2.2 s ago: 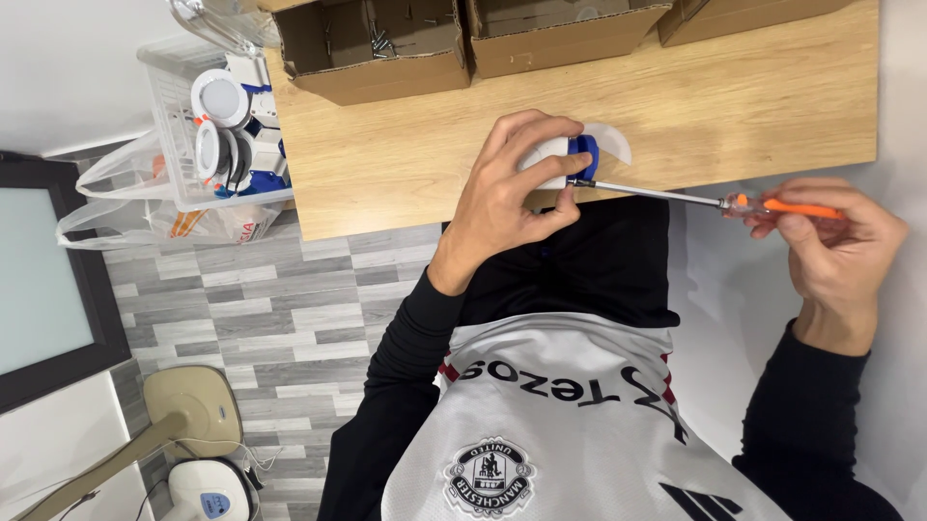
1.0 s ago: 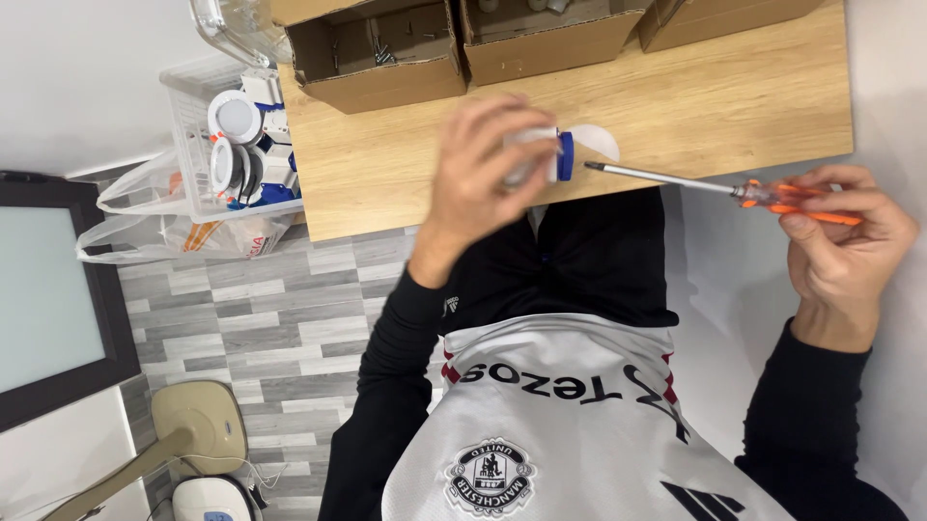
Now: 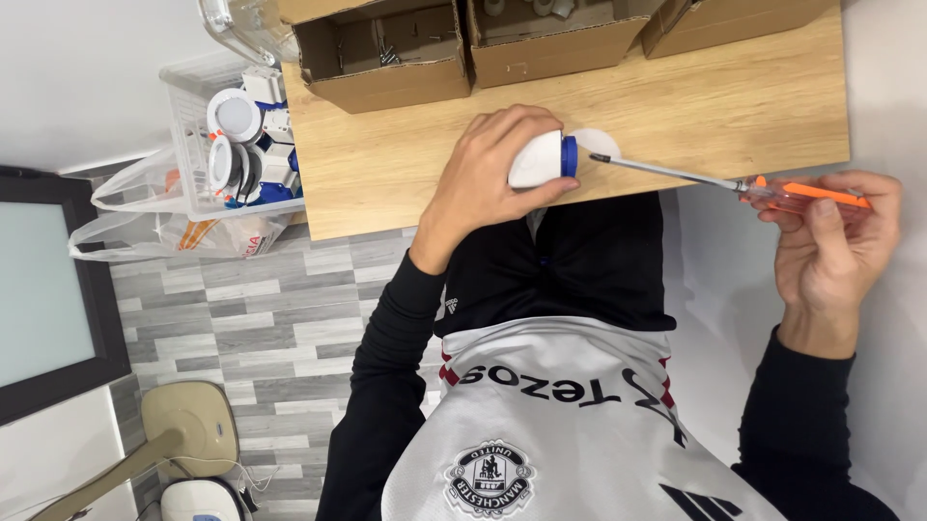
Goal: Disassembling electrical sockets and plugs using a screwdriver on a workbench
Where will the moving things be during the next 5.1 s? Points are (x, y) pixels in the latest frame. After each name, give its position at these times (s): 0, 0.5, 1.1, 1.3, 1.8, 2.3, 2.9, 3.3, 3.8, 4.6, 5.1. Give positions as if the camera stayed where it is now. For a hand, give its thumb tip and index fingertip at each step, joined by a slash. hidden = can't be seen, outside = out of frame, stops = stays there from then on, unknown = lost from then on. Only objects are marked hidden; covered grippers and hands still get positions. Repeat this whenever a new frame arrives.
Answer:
orange-handled screwdriver: (740, 187) (731, 198) (714, 198) (714, 197) (708, 200) (702, 204) (706, 201) stops
left hand: (576, 184)/(559, 132) (578, 193)/(569, 152) (575, 188)/(571, 162) (574, 190)/(575, 161) stops
right hand: (820, 194)/(832, 185) (814, 201)/(825, 192) (791, 201)/(806, 192) (791, 199)/(802, 192) (764, 211)/(778, 196) (797, 202)/(754, 193) (750, 226)/(776, 208) (758, 201)/(764, 193) (765, 209)/(762, 182) (780, 177)/(753, 185) (749, 222)/(787, 194)

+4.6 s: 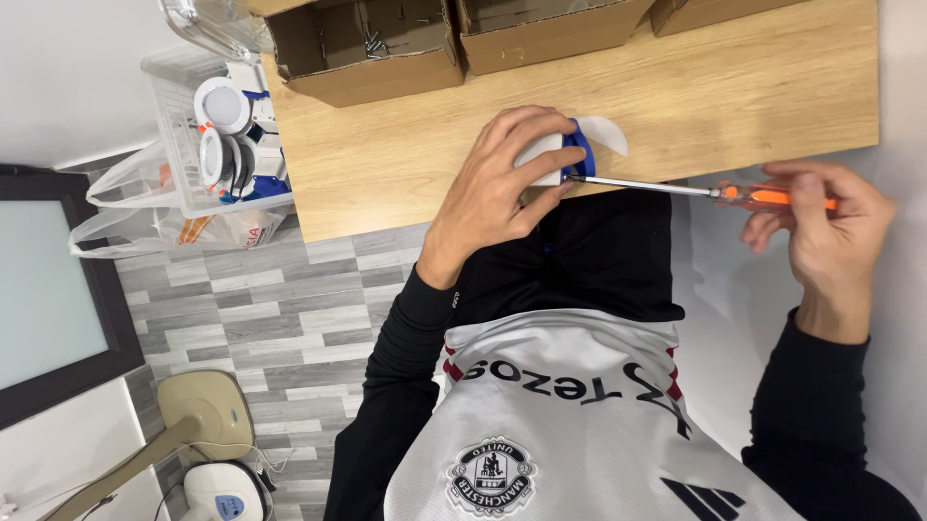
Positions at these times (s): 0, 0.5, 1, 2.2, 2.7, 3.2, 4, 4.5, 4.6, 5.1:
orange-handled screwdriver: (717, 192) (720, 190) (719, 190) (721, 189) (720, 192) (721, 192) (756, 182) (760, 116) (755, 116) (697, 107)
small metal screw: (568, 178) (568, 179) (565, 177) (565, 178) (566, 176) (566, 177) (477, 90) (405, 20) hidden hidden
left hand: (573, 181)/(584, 157) (574, 183)/(583, 156) (573, 182)/(581, 159) (572, 180)/(580, 159) (566, 179)/(577, 160) (563, 179)/(576, 165) (578, 170)/(575, 156) (394, 20)/(382, 33) (400, 23)/(384, 43) (580, 197)/(591, 124)
right hand: (799, 166)/(769, 173) (764, 214)/(806, 184) (771, 202)/(798, 176) (775, 197)/(798, 177) (780, 192)/(794, 176) (790, 187)/(794, 172) (819, 204)/(850, 194) (803, 131)/(834, 128) (801, 125)/(830, 120) (729, 120)/(756, 93)

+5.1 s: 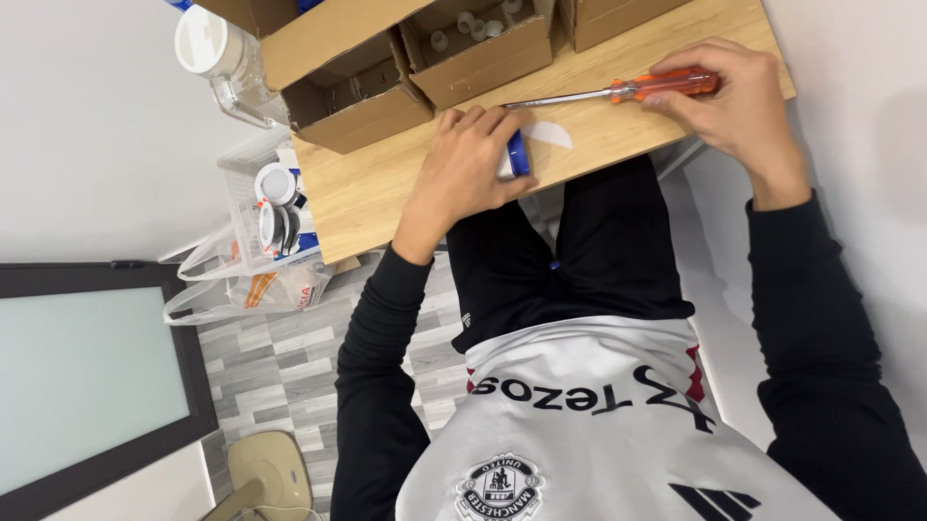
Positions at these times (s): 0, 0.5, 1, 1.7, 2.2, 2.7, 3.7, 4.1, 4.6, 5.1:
orange-handled screwdriver: (610, 93) (605, 95) (599, 102) (602, 105) (602, 105) (602, 105) (596, 60) outside outside outside
white socket housing: (495, 158) (515, 157) (518, 154) (510, 141) stops
blue lidded socket with black back: (517, 153) (507, 143) (507, 143) (508, 153) (493, 164) (325, 167) outside outside outside outside
left hand: (531, 185)/(523, 121) (537, 177)/(528, 106) (537, 177)/(525, 122) (532, 200)/(509, 148) (524, 200)/(489, 149) (343, 202)/(300, 145) outside outside outside outside
right hand: (639, 96)/(654, 71) (636, 101)/(647, 79) (597, 115)/(605, 91) (530, 127)/(518, 105) (530, 131)/(523, 128) outside (571, 75)/(547, 67) outside outside outside

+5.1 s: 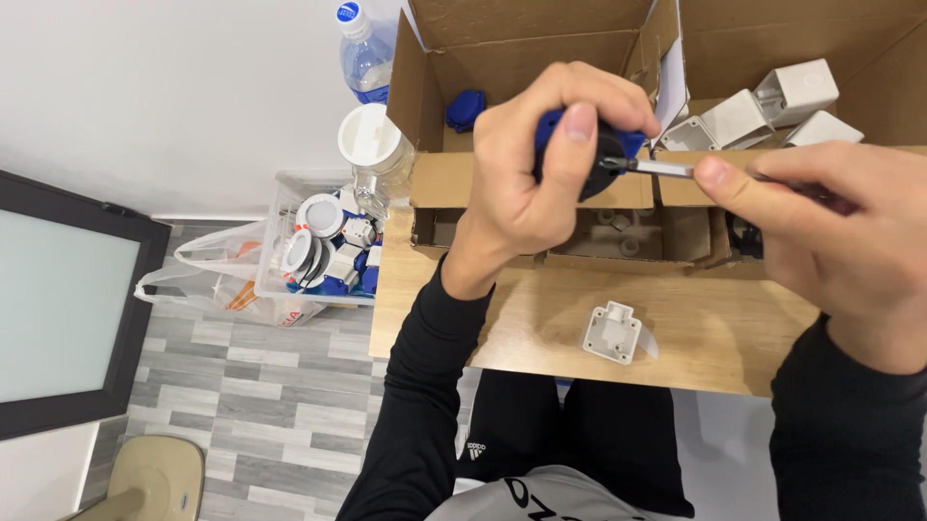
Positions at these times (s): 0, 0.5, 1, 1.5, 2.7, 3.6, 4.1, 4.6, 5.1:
orange-handled screwdriver: (797, 185) (826, 217) (797, 212) (778, 205) (777, 210) (812, 155) (868, 142) (836, 168) (796, 174)
blue lidded socket with black back: (591, 151) (564, 163) (590, 175) (588, 157) (588, 160) (556, 96) (626, 87) (669, 90) (686, 134)
left hand: (587, 107)/(631, 121) (545, 125)/(600, 125) (572, 136)/(628, 145) (571, 107)/(622, 123) (562, 106)/(621, 121) (547, 63)/(585, 44) (670, 132)/(650, 26) (645, 65)/(705, 25) (662, 82)/(722, 69)
right hand: (750, 157)/(706, 166) (758, 188)/(883, 262) (791, 189)/(708, 197) (768, 158)/(672, 189) (750, 181)/(680, 194) (750, 126)/(743, 104) (810, 106)/(828, 68) (678, 163)/(787, 61) (654, 173)/(714, 91)

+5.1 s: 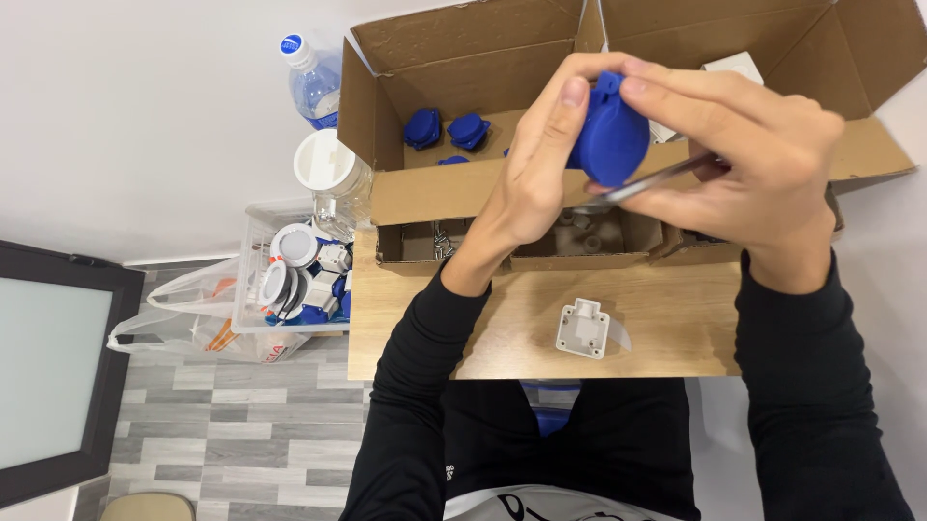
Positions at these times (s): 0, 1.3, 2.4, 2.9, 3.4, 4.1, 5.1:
orange-handled screwdriver: (710, 161) (702, 188) (706, 188) (745, 195) (727, 183) (638, 304) (670, 257)
white socket housing: (582, 329) (582, 329) (582, 329) (582, 329) (582, 329) (582, 329) (592, 248)
blue lidded socket with black back: (610, 133) (595, 159) (595, 163) (594, 148) (598, 130) (482, 78) (555, 119)
left hand: (575, 87)/(634, 70) (565, 95)/(644, 113) (577, 143)/(642, 106) (630, 196)/(637, 79) (624, 176)/(631, 67) (520, 87)/(478, 29) (574, 150)/(579, 117)
right hand: (588, 173)/(629, 92) (574, 194)/(635, 124) (578, 186)/(640, 115) (681, 159)/(681, 89) (638, 135)/(661, 100) (598, 330)/(549, 294) (600, 297)/(587, 227)

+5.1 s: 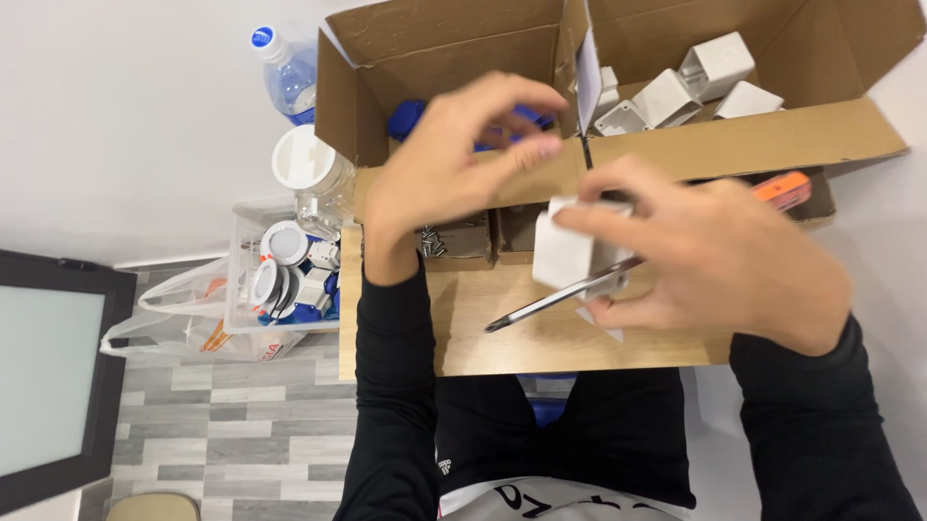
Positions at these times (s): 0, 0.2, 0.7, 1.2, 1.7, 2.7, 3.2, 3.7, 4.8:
orange-handled screwdriver: (659, 253) (704, 234) (738, 252) (740, 245) (752, 227) (713, 232) (725, 224) (671, 315) (679, 285)
white socket housing: (579, 246) (616, 205) (645, 216) (646, 213) (632, 178) (629, 215) (611, 194) (532, 287) (545, 324)
left hand: (557, 146)/(562, 111) (603, 248)/(625, 129) (593, 265)/(648, 109) (582, 258)/(640, 96) (596, 244)/(569, 53) (625, 245)/(604, 146) (624, 238)/(586, 129) (549, 319)/(519, 257) (561, 358)/(544, 305)
right hand: (589, 296)/(574, 225) (598, 258)/(612, 164) (572, 248)/(647, 150) (582, 256)/(661, 139) (593, 244)/(694, 124) (617, 187)/(640, 124) (597, 242)/(645, 118) (654, 319)/(619, 310) (606, 364)/(620, 343)

